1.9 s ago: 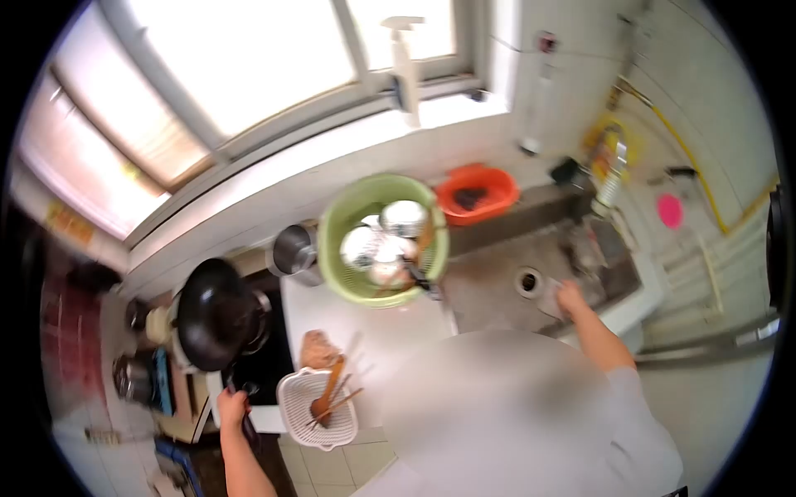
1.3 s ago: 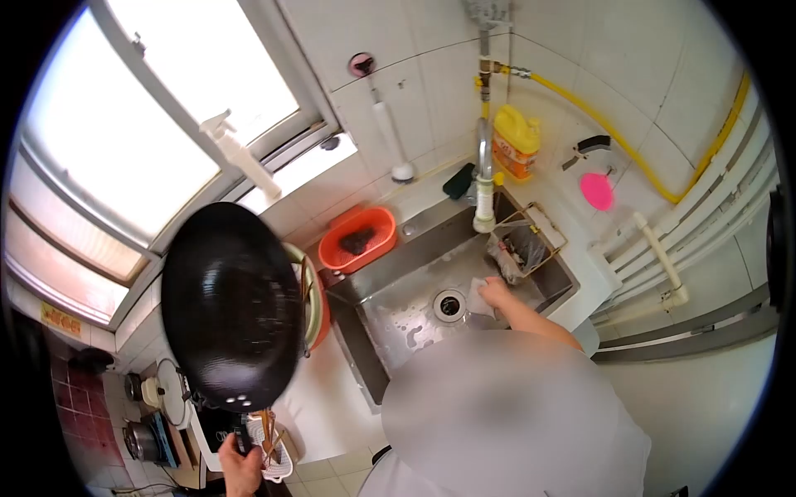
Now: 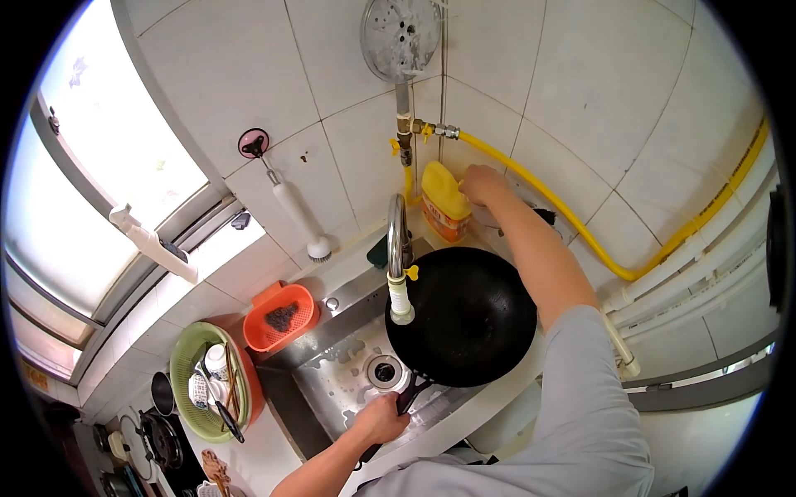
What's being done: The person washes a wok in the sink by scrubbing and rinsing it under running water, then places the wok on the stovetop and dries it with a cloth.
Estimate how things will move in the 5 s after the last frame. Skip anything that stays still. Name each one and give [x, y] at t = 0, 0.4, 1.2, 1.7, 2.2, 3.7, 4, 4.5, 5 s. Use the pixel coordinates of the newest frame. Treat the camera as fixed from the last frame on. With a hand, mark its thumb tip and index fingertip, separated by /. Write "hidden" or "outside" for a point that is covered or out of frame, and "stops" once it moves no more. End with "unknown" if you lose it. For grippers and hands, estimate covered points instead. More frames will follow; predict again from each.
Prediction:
black wok: [461, 317] [469, 298] [430, 351] [382, 377] [402, 372] stops
silvery gray dishcloth: [484, 214] [482, 220] [481, 262] hidden hidden [410, 360] [405, 357] [403, 377] [404, 369]
left hand: [407, 417]/[396, 408] [428, 396]/[415, 391] [380, 454]/[370, 445] [343, 461]/[336, 454] [350, 444]/[345, 437] [352, 440]/[350, 435] stops
right hand: [462, 189]/[472, 184] [458, 196]/[469, 191] [459, 233]/[463, 229] [391, 270]/[396, 263] [395, 272]/[401, 270] [401, 384]/[413, 363] [384, 368]/[399, 350] [408, 376]/[409, 374] [415, 373]/[417, 371]

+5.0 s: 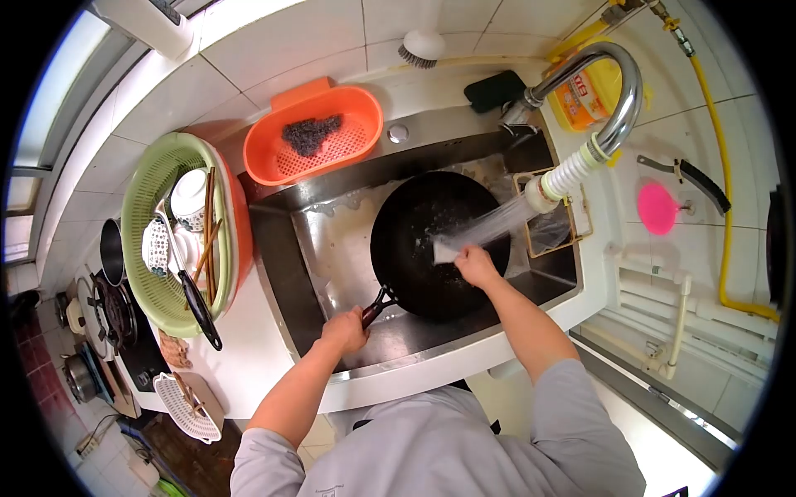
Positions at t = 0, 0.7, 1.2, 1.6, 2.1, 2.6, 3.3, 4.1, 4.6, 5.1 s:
silvery gray dishcloth: [448, 250] [456, 254] [459, 255] [468, 237] [471, 250] [450, 258] [417, 230] [450, 245] [427, 198] [321, 138]
steel wool scrubber: [310, 134] [310, 134] [310, 134] [310, 134] [310, 134] [310, 134] [386, 151] [493, 272] [501, 274] [468, 268]
left hand: [367, 333]/[356, 318] [443, 258]/[440, 256] [461, 235]/[462, 235] [472, 232]/[474, 222] [463, 229]/[453, 228] [444, 249]/[434, 232] [433, 242]/[420, 224] [460, 249]/[468, 237] [433, 195]/[420, 185] [374, 210]/[361, 182]
right hand: [461, 260]/[461, 257] [477, 237]/[467, 235] [471, 249]/[472, 228] [492, 237]/[483, 222] [491, 242]/[485, 241] [377, 184]/[374, 169] [382, 170]/[376, 157] [492, 271]/[487, 281] [501, 267]/[495, 277] [471, 275]/[473, 265]

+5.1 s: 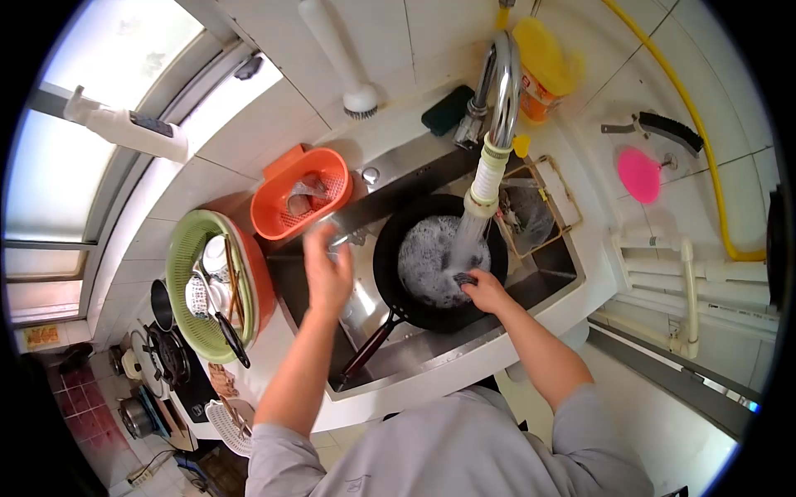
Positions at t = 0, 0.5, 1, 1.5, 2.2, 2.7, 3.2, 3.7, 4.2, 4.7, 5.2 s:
steel wool scrubber: [464, 280] [441, 288] [421, 295] [402, 302] [405, 281] [426, 213] hidden hidden hidden [447, 226] hidden
left hand: [347, 246]/[332, 227] [389, 333]/[376, 336] [389, 329]/[376, 335] [389, 330]/[377, 336] [391, 331]/[377, 336] [391, 332]/[378, 337] [390, 331]/[377, 338] [419, 235]/[406, 221] [473, 143]/[467, 132] [390, 329]/[377, 333] [390, 326]/[378, 332]
right hand: [465, 286]/[468, 276] [476, 275]/[478, 272] [474, 300]/[469, 297] [412, 306]/[411, 300] [412, 296]/[408, 286] [426, 219]/[432, 212] [455, 296]/[455, 291] [450, 288]/[446, 278] [455, 271]/[457, 272] [448, 240]/[449, 230] [440, 279]/[439, 278]

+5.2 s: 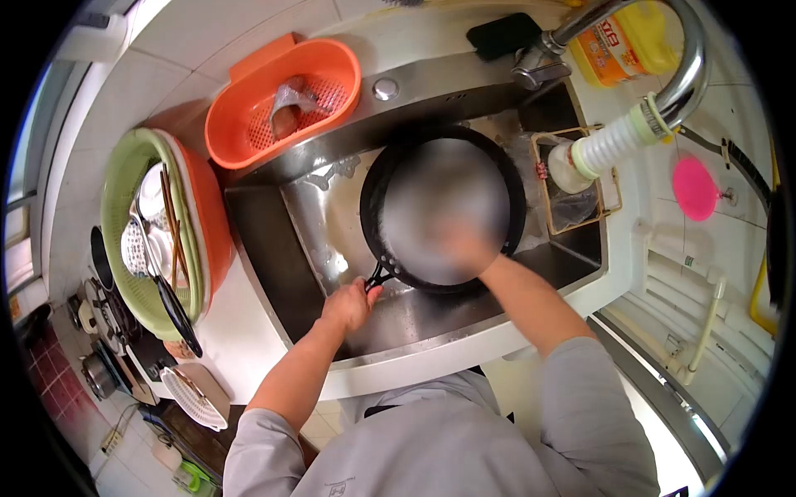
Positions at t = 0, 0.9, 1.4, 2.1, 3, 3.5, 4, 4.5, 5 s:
right hand: [443, 234]/[441, 231] [459, 255]/[451, 251] [429, 260]/[425, 252] [413, 204]/[421, 189] [423, 255]/[407, 231] [424, 209]/[423, 198] [420, 262]/[417, 241] [401, 258]/[389, 240] [464, 189]/[461, 164]

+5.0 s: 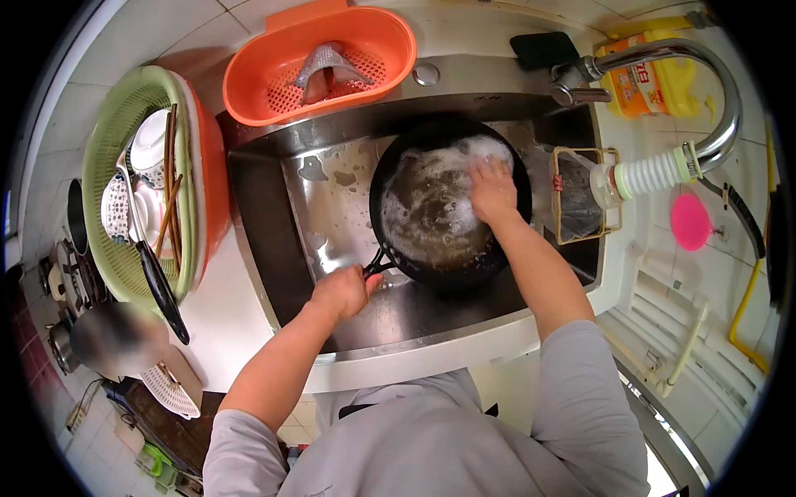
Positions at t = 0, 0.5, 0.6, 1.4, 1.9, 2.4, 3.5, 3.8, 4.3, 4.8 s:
black wok: [450, 203] [448, 214] [441, 215] [431, 211] [437, 219] stops
left hand: [380, 277]/[357, 283] [379, 294]/[354, 299] [373, 297]/[349, 302] stops
right hand: [474, 188]/[473, 164] [420, 285]/[409, 261] [420, 290]/[409, 269] [396, 237]/[400, 221] [443, 251]/[442, 231] [436, 228]/[433, 198] [457, 239]/[454, 210] [452, 261]/[449, 239] [448, 276]/[449, 247] [401, 258]/[388, 228]

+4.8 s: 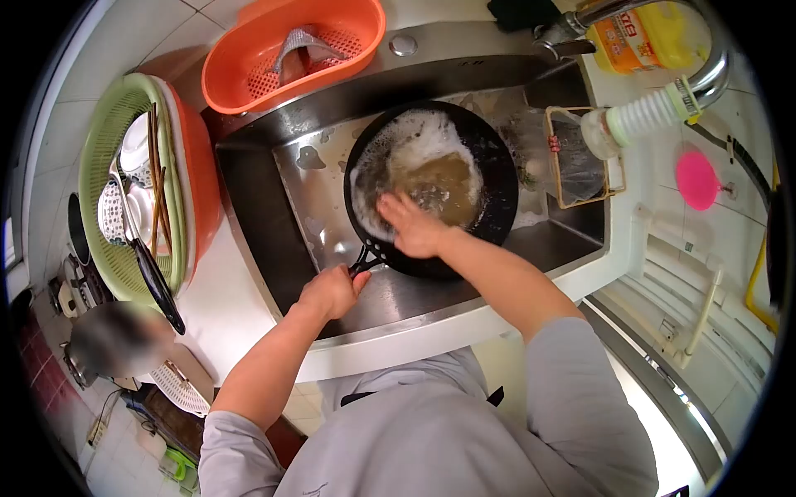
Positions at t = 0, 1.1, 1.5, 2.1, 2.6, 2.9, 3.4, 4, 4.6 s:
right hand: [400, 235]/[384, 206] [409, 251]/[410, 222] [420, 208]/[425, 178] [445, 185]/[451, 159] [389, 248]/[389, 221] [468, 254]/[466, 233] [462, 260]/[458, 234] [402, 162]/[398, 125] [407, 209]/[406, 181]

